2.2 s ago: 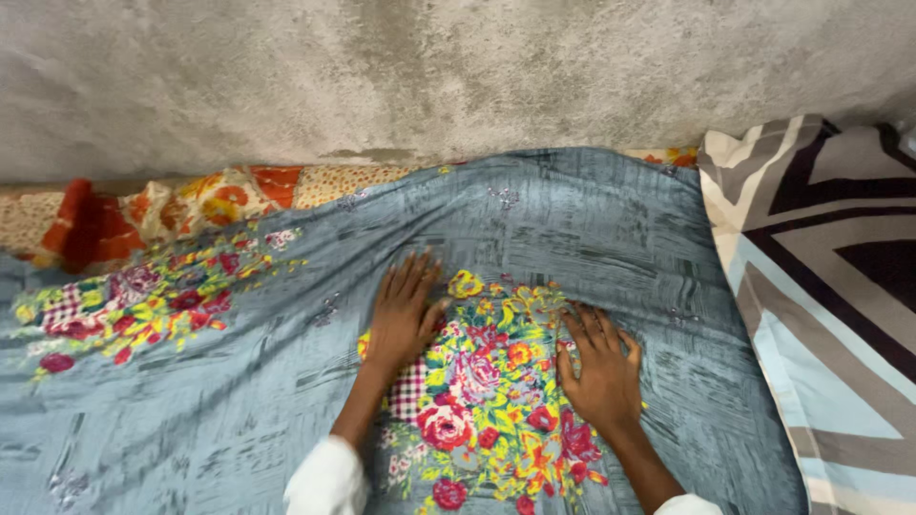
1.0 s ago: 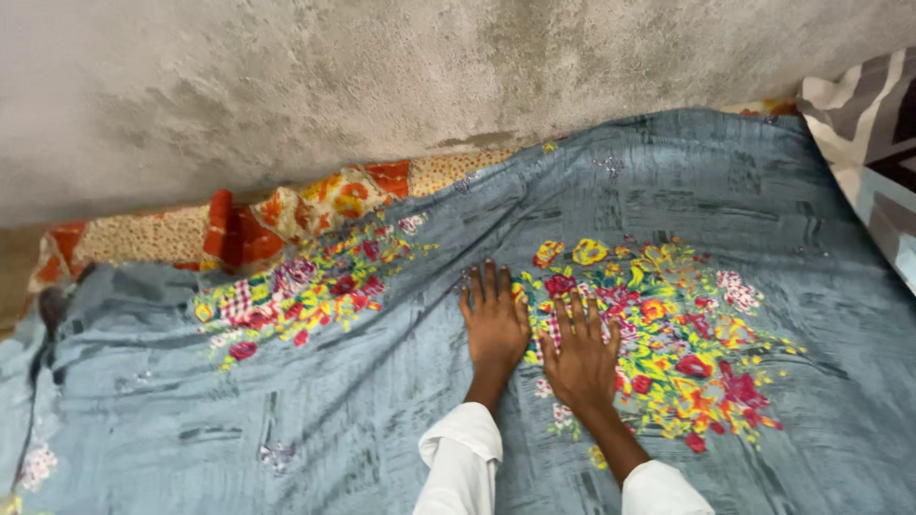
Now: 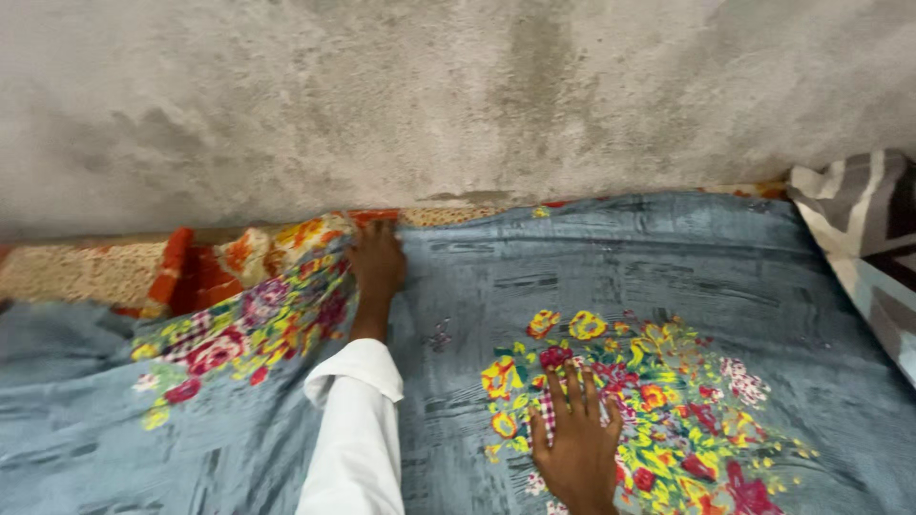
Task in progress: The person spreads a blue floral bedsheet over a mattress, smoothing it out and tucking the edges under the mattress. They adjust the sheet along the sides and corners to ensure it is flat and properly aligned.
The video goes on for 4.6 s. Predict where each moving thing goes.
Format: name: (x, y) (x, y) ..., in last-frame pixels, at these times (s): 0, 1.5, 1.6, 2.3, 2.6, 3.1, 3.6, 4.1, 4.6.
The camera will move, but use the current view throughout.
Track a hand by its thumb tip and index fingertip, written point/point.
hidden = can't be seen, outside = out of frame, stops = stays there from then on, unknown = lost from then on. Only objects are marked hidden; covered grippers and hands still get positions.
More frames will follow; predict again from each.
blue floral bedsheet: (458, 393) (435, 395) (439, 394) (438, 369) (448, 368) (400, 377) (352, 407) (342, 415) (310, 461)
left hand: (400, 244)/(385, 225) (428, 306)/(409, 272) (427, 306)/(408, 271) (430, 308)/(411, 275) (429, 312)/(406, 277) (417, 308)/(402, 279) (307, 273)/(309, 262) (303, 265)/(286, 225) (320, 479)/(294, 426)
right hand: (534, 413)/(554, 371) (522, 371)/(536, 340) (505, 306)/(507, 282) (445, 262)/(458, 228) (420, 265)/(426, 241) (427, 339)/(433, 305) (423, 342)/(431, 306) stops

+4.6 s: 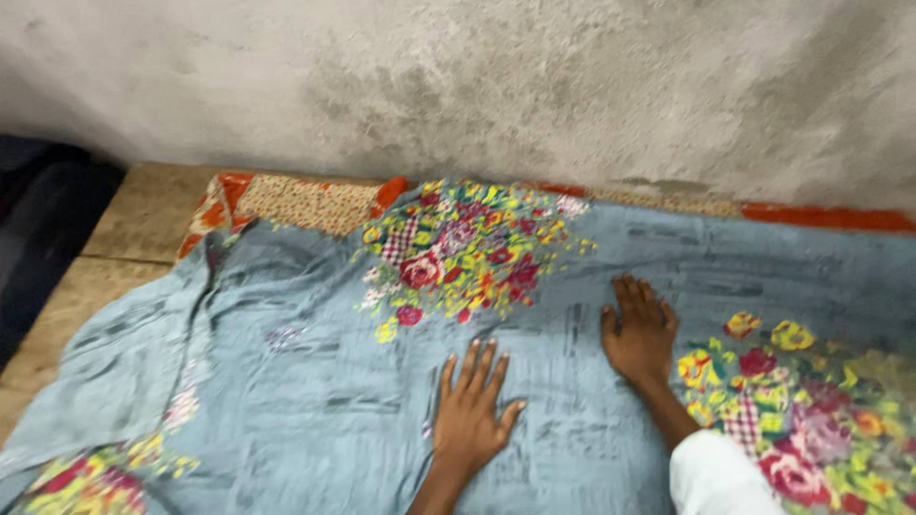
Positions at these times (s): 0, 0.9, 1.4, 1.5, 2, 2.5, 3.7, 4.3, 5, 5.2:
blue floral bedsheet: (501, 386) (525, 485) outside outside outside outside outside outside outside outside
left hand: (524, 401)/(504, 352) (550, 487)/(545, 434) outside outside outside outside outside outside outside outside
right hand: (609, 311)/(619, 278) outside/(574, 505) outside outside outside outside outside outside outside outside

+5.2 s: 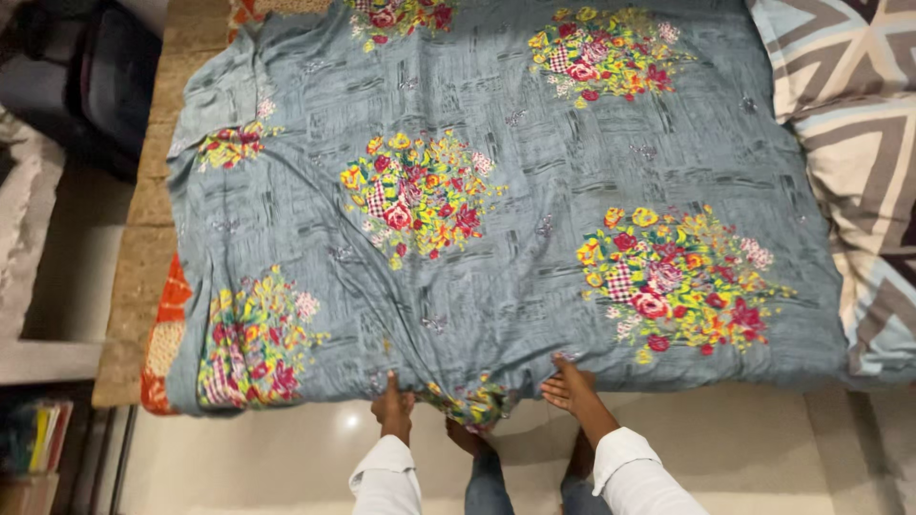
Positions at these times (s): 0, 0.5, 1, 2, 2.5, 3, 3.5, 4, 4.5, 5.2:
blue floral bedsheet: (479, 183) (471, 192) (464, 179) (440, 197) (429, 197) (385, 201) (371, 215) (355, 210) (343, 201) (344, 166)
left hand: (391, 367)/(400, 388) (355, 372)/(356, 373) (341, 369)/(351, 390) (324, 374)/(318, 366) (232, 352)/(209, 332) (215, 318)/(212, 292) (208, 319)/(213, 286) (190, 307)/(204, 279) (187, 304)/(204, 280) (200, 305)/(219, 297)
right hand: (553, 352)/(550, 372) (555, 367)/(557, 373) (520, 354)/(523, 369) (352, 374)/(375, 369) (338, 333)/(355, 307) (309, 318)/(325, 290) (289, 322)/(308, 296) (271, 328)/(292, 305) (228, 352)/(253, 339) (200, 360)/(229, 338)

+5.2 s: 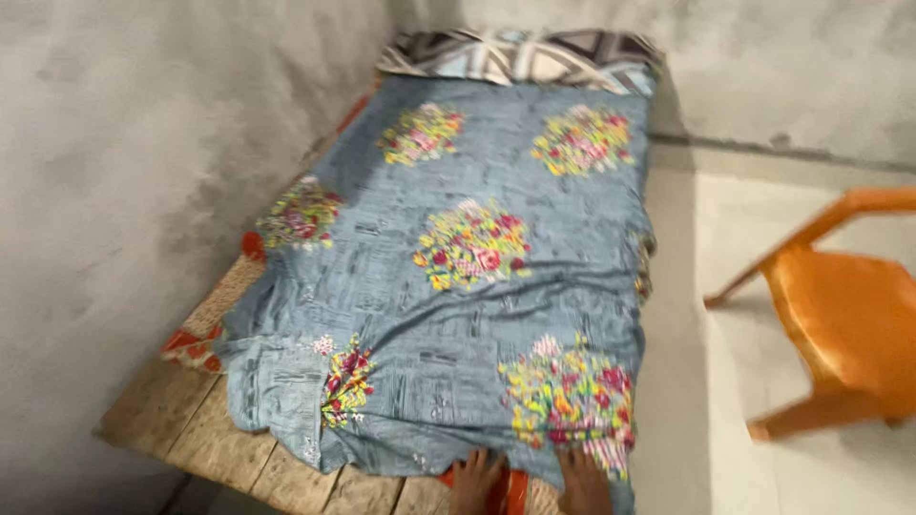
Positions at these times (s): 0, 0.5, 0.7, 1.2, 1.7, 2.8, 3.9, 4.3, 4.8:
left hand: (505, 475)/(508, 440) (493, 474)/(496, 461) (485, 490)/(489, 472) outside/(516, 474) (524, 502)/(540, 473) outside/(533, 509) outside (464, 511)/(464, 483) outside/(462, 514)
right hand: (566, 497)/(555, 445) outside/(546, 470) outside/(543, 467) outside/(556, 478) outside/(578, 485) outside/(573, 513) outside outside outside

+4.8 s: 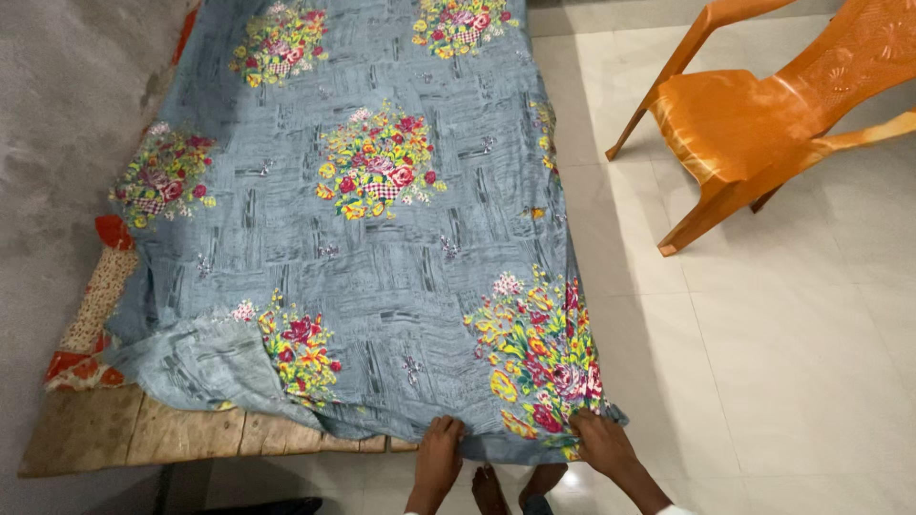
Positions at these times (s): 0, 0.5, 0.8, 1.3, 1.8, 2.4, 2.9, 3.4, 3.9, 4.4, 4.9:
blue floral bedsheet: (372, 169) (389, 172) (388, 173) (392, 178) (394, 188) stops
orange patterned thin mattress: (97, 305) (97, 305) (97, 305) (97, 305) (97, 305) (276, 390) (247, 393) (181, 407) (139, 419) (113, 417) (88, 424)
left hand: (454, 445)/(460, 432) (425, 427)/(413, 408) (414, 437)/(415, 430) (367, 433)/(336, 433) (321, 367)/(312, 356) (314, 414)/(318, 398) (300, 431)/(298, 403) (277, 434)/(280, 418) (272, 449)/(271, 430) (277, 444)/(276, 432) (278, 451)/(279, 438)
right hand: (580, 438)/(574, 427) (529, 439)/(523, 415) (532, 435)/(527, 427) (484, 447)/(477, 421) (414, 452)/(410, 430) (410, 434)/(399, 417) (387, 444)/(384, 430) (393, 450)/(394, 434) (394, 451)/(396, 442) stops

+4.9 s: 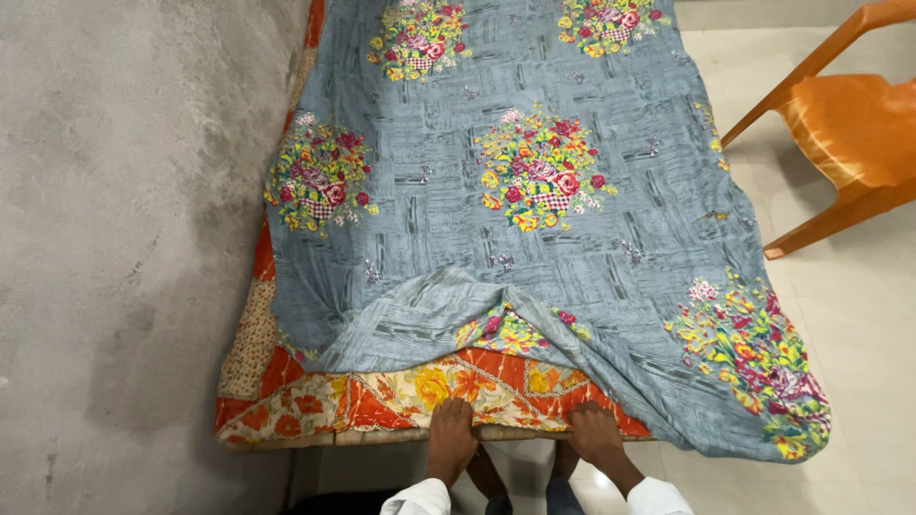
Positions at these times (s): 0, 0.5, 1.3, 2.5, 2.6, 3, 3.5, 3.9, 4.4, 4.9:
blue floral bedsheet: (541, 175) (537, 178) (534, 183) (534, 190) (536, 189) (540, 191) (533, 190) (533, 188) (502, 199) (486, 214)
orange patterned thin mattress: (434, 391) (226, 368) stops
left hand: (468, 427)/(468, 414) (457, 336)/(441, 332) (428, 323)/(416, 314) (381, 324)/(383, 334) (392, 321)/(374, 323) (362, 341)/(364, 330) (348, 356)/(308, 361) (326, 358)/(317, 354) (232, 442)/(230, 440) (261, 405)/(259, 406)
right hand: (573, 431)/(574, 422) (573, 364)/(575, 340) (539, 412)/(548, 406) (530, 435)/(520, 408) (530, 434)/(519, 408) (529, 436)/(518, 408) (527, 435)/(516, 408) (520, 430)/(508, 407) (423, 429)/(402, 408) (418, 431)/(398, 415)

